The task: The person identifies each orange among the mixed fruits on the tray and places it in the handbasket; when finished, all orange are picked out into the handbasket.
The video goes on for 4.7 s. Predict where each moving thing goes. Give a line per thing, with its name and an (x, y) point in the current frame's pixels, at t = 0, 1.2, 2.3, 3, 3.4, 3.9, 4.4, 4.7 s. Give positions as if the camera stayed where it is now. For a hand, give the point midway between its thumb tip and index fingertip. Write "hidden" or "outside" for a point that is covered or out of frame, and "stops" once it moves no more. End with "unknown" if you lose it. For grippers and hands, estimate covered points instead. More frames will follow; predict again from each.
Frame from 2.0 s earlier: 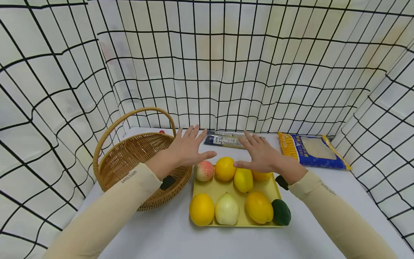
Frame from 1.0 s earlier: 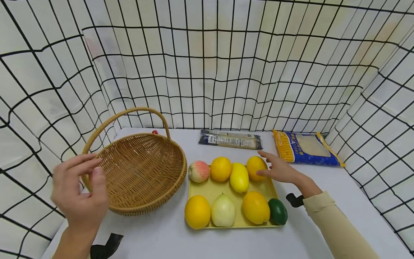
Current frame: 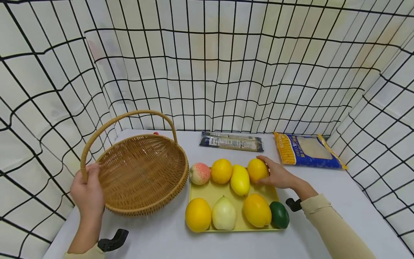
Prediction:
orange: (257, 170) (239, 153) (182, 160) (158, 172) (146, 187) (142, 196) (142, 197) (146, 194)
left hand: (91, 163) (96, 169) (93, 181) (94, 182) stops
right hand: (248, 168) (230, 149) (175, 156) (147, 169) (135, 185) (132, 193) (135, 192) (137, 183)

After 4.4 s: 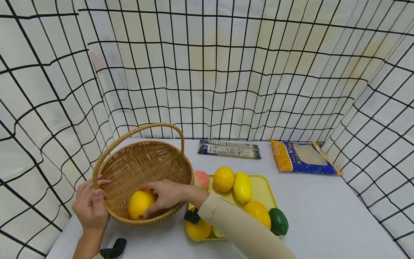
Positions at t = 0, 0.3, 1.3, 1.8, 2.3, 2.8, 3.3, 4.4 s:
orange: (199, 226) (199, 226) (199, 226) (199, 226) (198, 222) (199, 224) (196, 218) (201, 199)
right hand: (134, 200) (138, 190) (181, 194) (184, 204) (181, 216) (185, 221) (183, 216) (190, 194)

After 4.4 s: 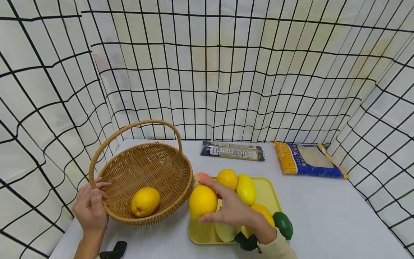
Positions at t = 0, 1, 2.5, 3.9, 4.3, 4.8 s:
orange: (203, 201) (184, 176) (159, 200) (163, 185) stops
right hand: (192, 197) (173, 173) (146, 197) (176, 185) (210, 188) (242, 192)

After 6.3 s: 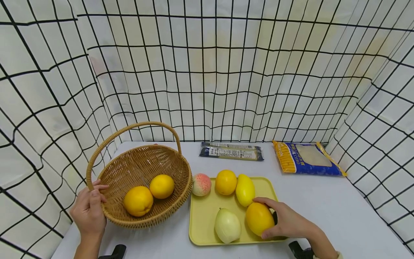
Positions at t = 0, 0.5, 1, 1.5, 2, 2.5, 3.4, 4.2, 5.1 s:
orange: (259, 219) (257, 203) (253, 187) (238, 181) (205, 179) (180, 179) (157, 197) (158, 207) (158, 204)
right hand: (248, 213) (247, 198) (243, 183) (228, 176) (195, 175) (171, 174) (144, 194) (147, 199) (202, 172)

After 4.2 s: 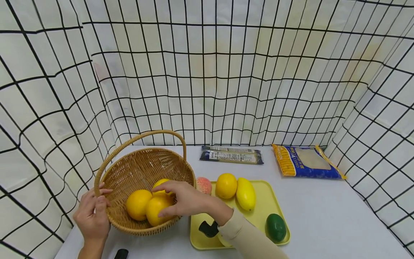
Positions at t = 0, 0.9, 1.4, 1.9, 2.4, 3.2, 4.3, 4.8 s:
orange: (226, 186) (226, 186) (226, 186) (227, 185) (226, 185) (221, 177) (197, 180) (181, 180)
right hand: (149, 201) (203, 174) (217, 169) (218, 178) (217, 182) (211, 174) (189, 175) (172, 176)

